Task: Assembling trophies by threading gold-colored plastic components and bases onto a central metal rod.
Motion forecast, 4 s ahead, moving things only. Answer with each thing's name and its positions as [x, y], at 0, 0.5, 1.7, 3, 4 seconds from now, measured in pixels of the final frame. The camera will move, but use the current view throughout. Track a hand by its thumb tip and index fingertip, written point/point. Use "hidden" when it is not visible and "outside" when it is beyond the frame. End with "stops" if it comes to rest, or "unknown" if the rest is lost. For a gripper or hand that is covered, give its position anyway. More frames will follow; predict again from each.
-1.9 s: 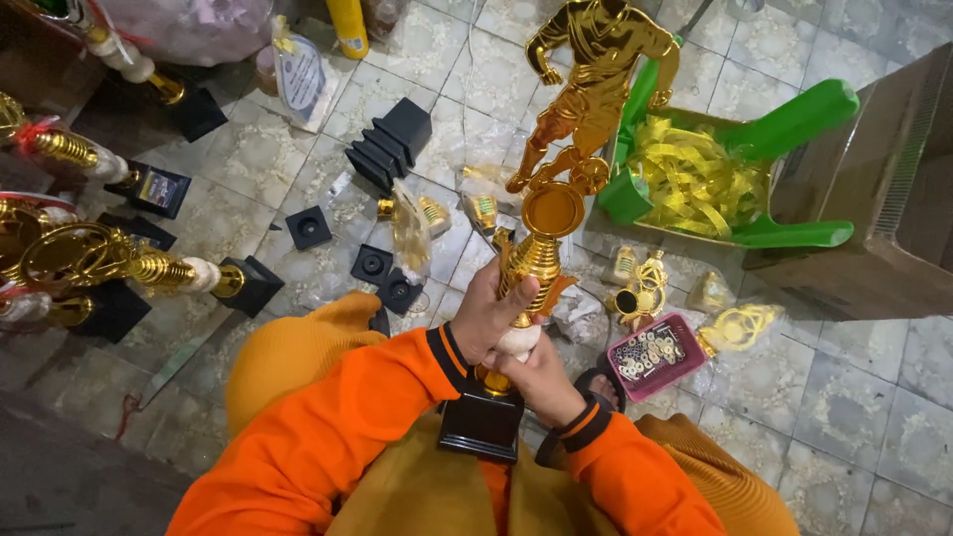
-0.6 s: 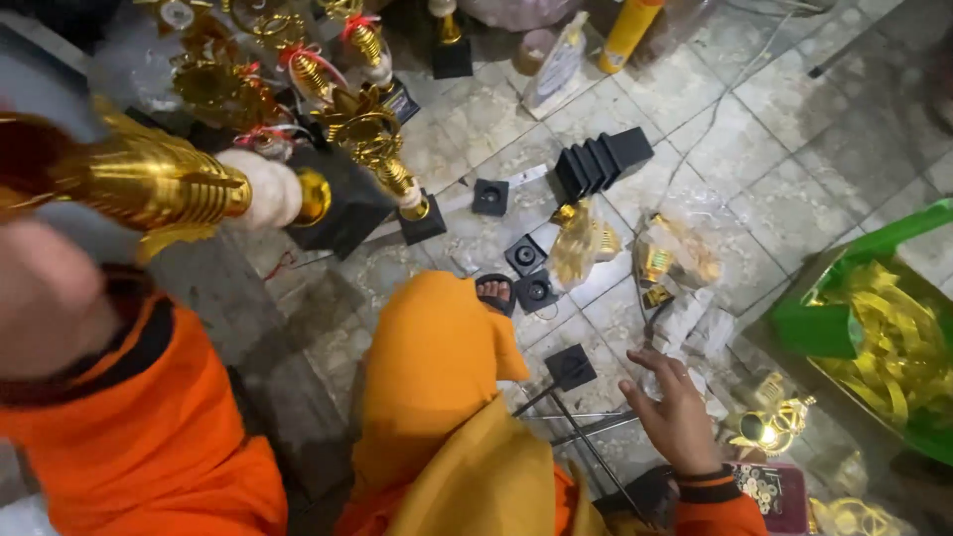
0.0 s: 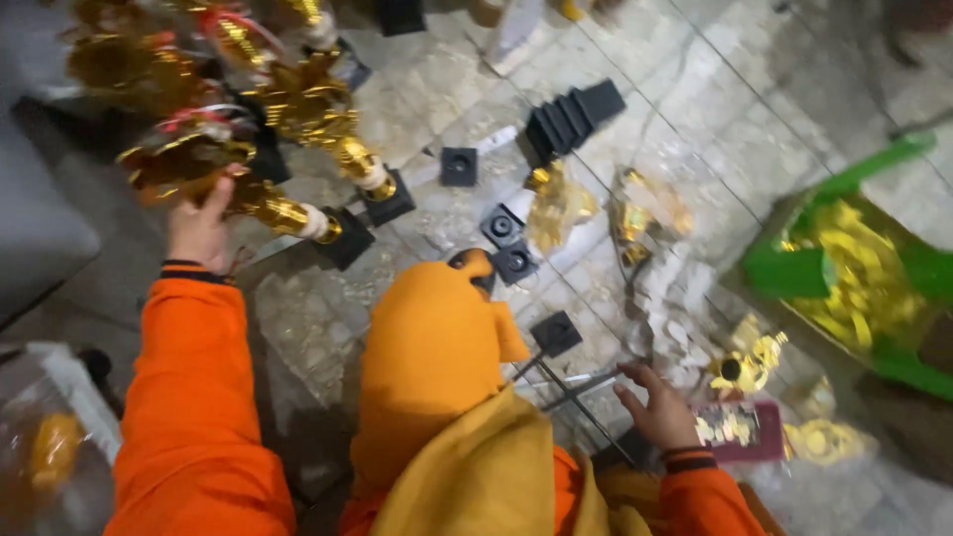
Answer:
gold soccer-player trophy with black base: [246, 197] [271, 200] [280, 206] stops
left hand: [225, 182]/[228, 171] [260, 197]/[255, 179] [592, 212]/[597, 178] [589, 232]/[588, 202] [581, 234]/[579, 206]
right hand: [620, 391]/[623, 368] [643, 447]/[653, 436] [611, 432]/[616, 420] [585, 391]/[588, 407] [629, 366]/[632, 378]

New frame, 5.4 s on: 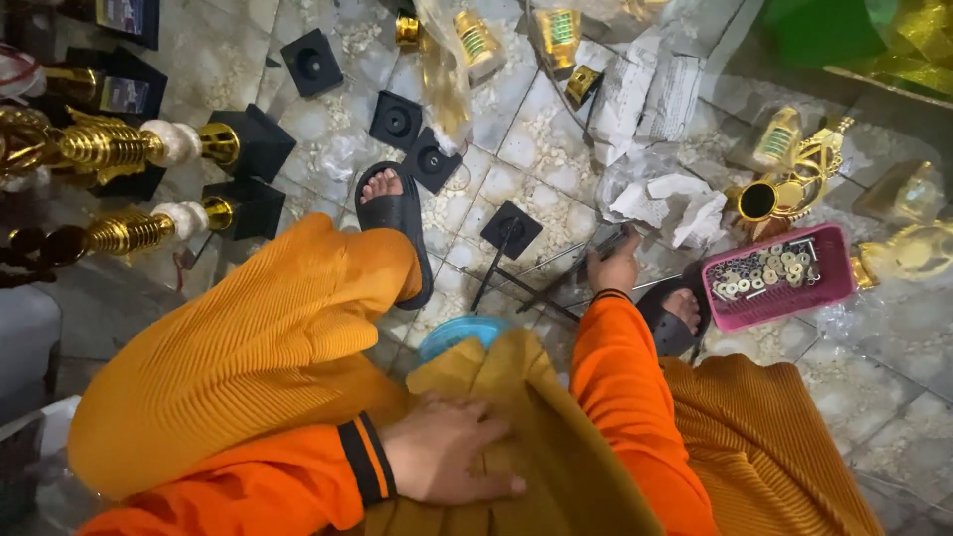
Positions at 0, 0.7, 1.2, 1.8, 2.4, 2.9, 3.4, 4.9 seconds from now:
crumpled white wrapping paper: [670, 207] [670, 207] [673, 212] [669, 209] [660, 215] [702, 257] [685, 282] [685, 282]
left hand: [514, 489]/[499, 443] [510, 482]/[501, 434] [511, 480]/[501, 435] [510, 480]/[500, 434] [521, 495]/[507, 437] outside/[527, 484] [569, 477]/[576, 391] [566, 365]/[567, 386]
right hand: [596, 256]/[629, 229] [613, 241]/[656, 225] [613, 240]/[648, 234] [620, 242]/[645, 233] [616, 243]/[627, 248] [740, 303]/[758, 293] [722, 306]/[734, 307] [546, 494]/[603, 413]

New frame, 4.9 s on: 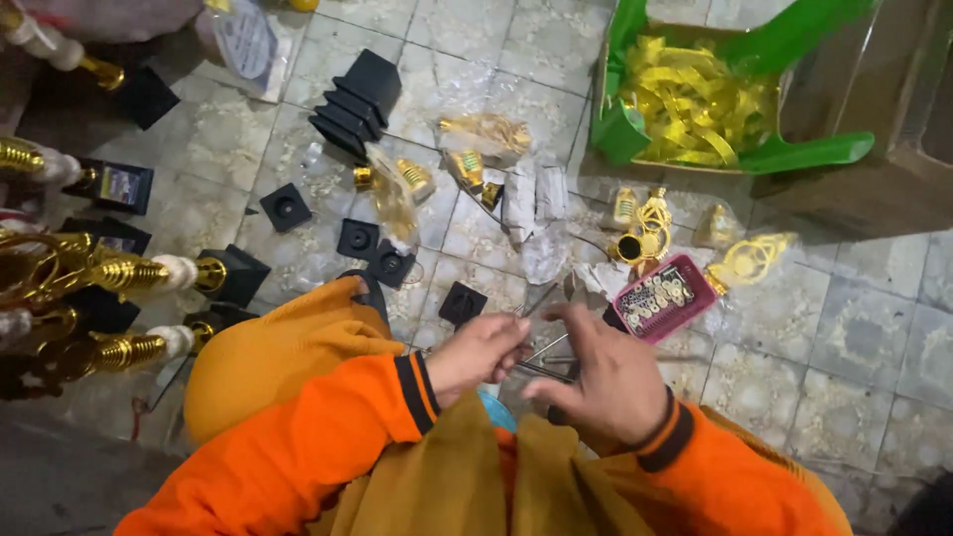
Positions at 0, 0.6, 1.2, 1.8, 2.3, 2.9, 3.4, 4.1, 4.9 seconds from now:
long threaded metal rod: hidden [622, 376] [618, 368] [587, 358] [597, 357] [593, 362] [612, 337] [542, 333] [536, 341]
small silver coupling nut: hidden [511, 331] [508, 328] [484, 319] [478, 319] [491, 320] [508, 283] [503, 259] [507, 238]
left hand: [525, 318]/[530, 339] [510, 336]/[520, 333] [503, 321]/[515, 328] [505, 320]/[506, 285] [501, 315]/[503, 271] [518, 326]/[520, 282] [530, 286]/[518, 295] [516, 278]/[510, 278] [518, 248]/[520, 246]
right hand: [527, 373]/[550, 316] [534, 357]/[529, 334] [531, 349]/[528, 330] [532, 344]/[526, 338] [527, 346]/[527, 336] [538, 341]/[526, 352] [539, 308]/[550, 308] [531, 296]/[516, 317] [539, 273]/[516, 307]

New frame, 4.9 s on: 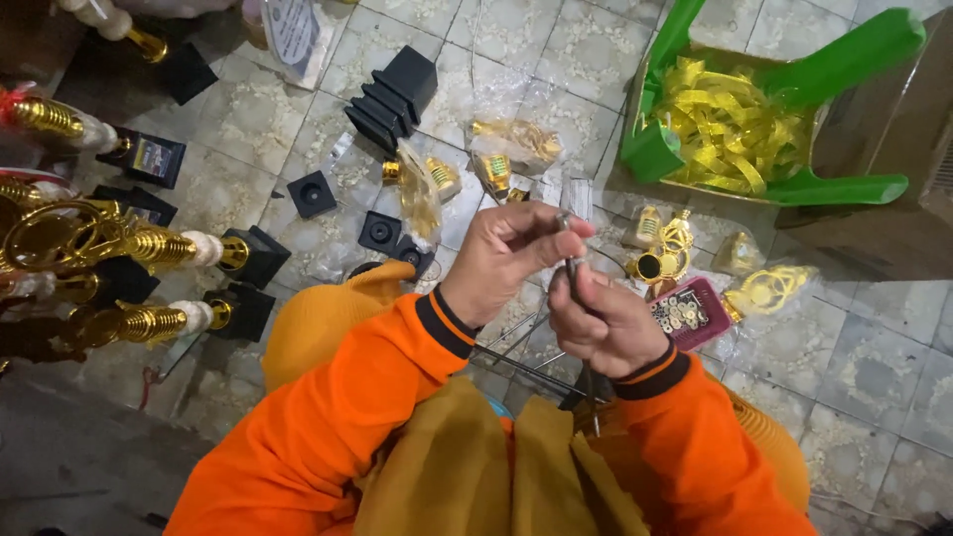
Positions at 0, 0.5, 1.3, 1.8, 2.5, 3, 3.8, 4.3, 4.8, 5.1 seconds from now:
long threaded metal rod: [581, 328] [583, 305] [692, 334] [756, 362] [751, 350] [829, 352] [681, 387] [695, 329] [798, 272] [883, 314]
small silver coupling nut: [564, 220] [564, 216] [680, 285] [792, 326] [786, 324] hidden hidden [616, 310] [836, 261] outside
gold ring-and-leaf trophy topper: [767, 289] [767, 289] [767, 289] [767, 289] [761, 306] [818, 295] [589, 327] [589, 363] [594, 360] [560, 334]
clear plastic topper bag: [776, 286] [776, 286] [776, 286] [776, 286] [767, 306] [831, 299] [595, 300] [598, 330] [686, 269] [783, 261]
left hand: [575, 231]/[575, 230] [577, 228]/[561, 223] [558, 432]/[575, 394] [537, 426]/[547, 395] [531, 397]/[532, 376] [541, 421]/[546, 396] [580, 355]/[569, 344] [558, 400]/[551, 371] [532, 397]/[548, 367] [522, 375]/[521, 353]
right hand: [586, 261]/[559, 294] [583, 243]/[555, 268] [671, 316]/[681, 317] [758, 339]/[759, 336] [733, 327]/[759, 345] [827, 324]/[846, 329] [618, 369]/[633, 347] [628, 313]/[620, 296] [748, 232]/[763, 223] [896, 269]/[884, 254]

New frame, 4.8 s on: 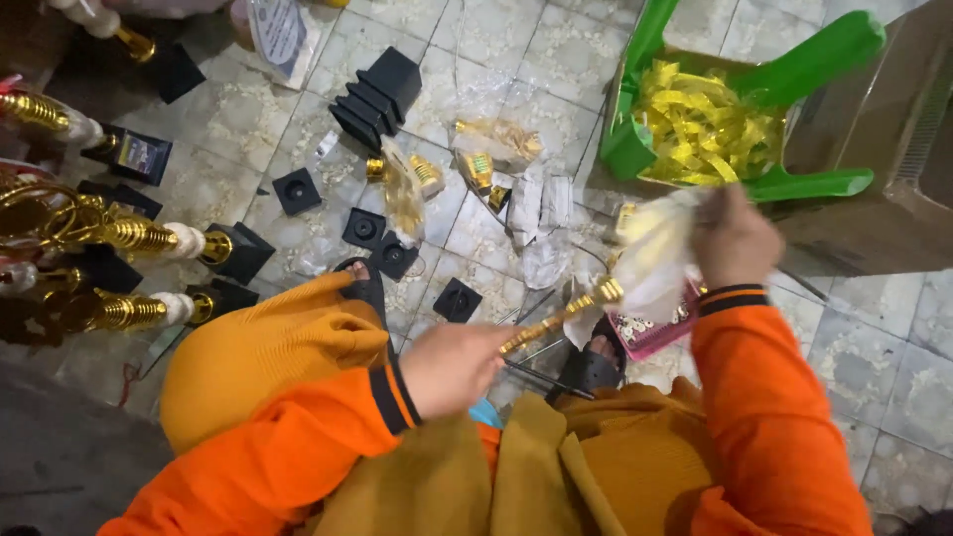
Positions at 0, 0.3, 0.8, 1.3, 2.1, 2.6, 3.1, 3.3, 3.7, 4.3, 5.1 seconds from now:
long threaded metal rod: [752, 253] [837, 297] [853, 273] [874, 240] [756, 253] [693, 302] [603, 329] [556, 279] [506, 295] [546, 279] [494, 256]
small silver coupling nut: [786, 243] [899, 221] hidden hidden [629, 246] [569, 307] hidden hidden hidden hidden hidden
gold ring-and-leaf trophy topper: [548, 323] [514, 298] [536, 264] [546, 232] [472, 271] [436, 293] [381, 273] [361, 156] [355, 185] [390, 175] [311, 150]
clear plastic topper bag: [655, 256] [750, 251] [672, 251] [591, 251] stops
left hand: [495, 364]/[512, 338] [485, 342]/[484, 322] [493, 322]/[488, 309] [501, 291]/[496, 275] [409, 262]/[412, 261] [387, 275]/[383, 274] [333, 234]/[305, 229] [271, 197]/[301, 175] [445, 222]/[474, 252] [488, 208]/[507, 247] [408, 180]/[437, 214]
right hand: [707, 217]/[720, 207] [848, 254]/[838, 240] unknown

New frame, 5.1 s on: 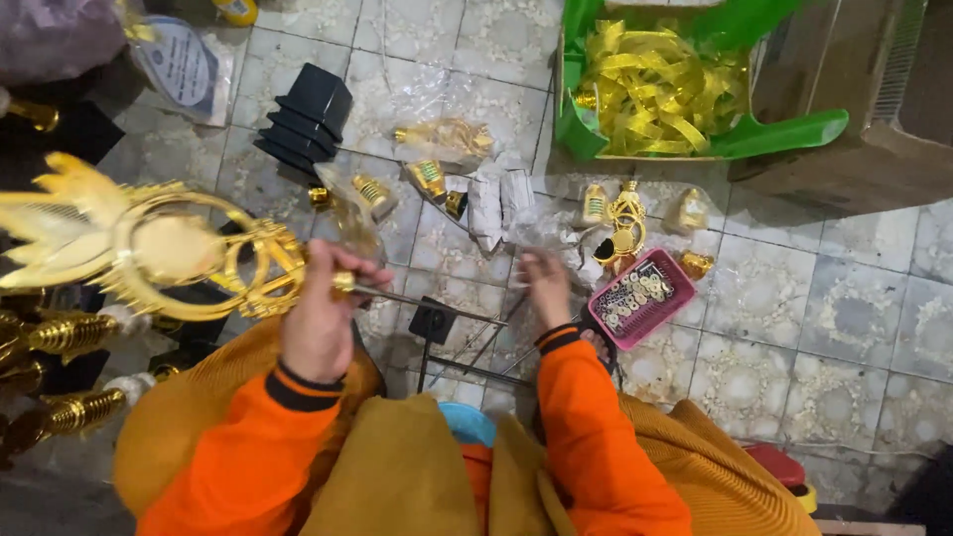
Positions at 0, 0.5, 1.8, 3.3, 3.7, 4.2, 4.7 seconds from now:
long threaded metal rod: [424, 304] [372, 297] hidden hidden hidden hidden hidden
gold ring-and-leaf trophy topper: [176, 250] [132, 259] [443, 357] [487, 325] [442, 284] [481, 329] [503, 309]
bagged gold cone piece with green stripes: [594, 204] [594, 204] [519, 321] [472, 394] [478, 352] [503, 354] [500, 364]
left hand: [306, 246]/[351, 272] [264, 255]/[299, 274] [481, 380]/[480, 305] [469, 384]/[473, 356] [463, 357]/[462, 334] [462, 365]/[462, 325] [493, 373]/[494, 318]
right hand: [530, 257]/[531, 253] [609, 229]/[609, 225] [540, 322]/[524, 296] [499, 399]/[507, 391] [508, 353]/[510, 343] [502, 369]/[519, 358] [483, 388]/[505, 375]

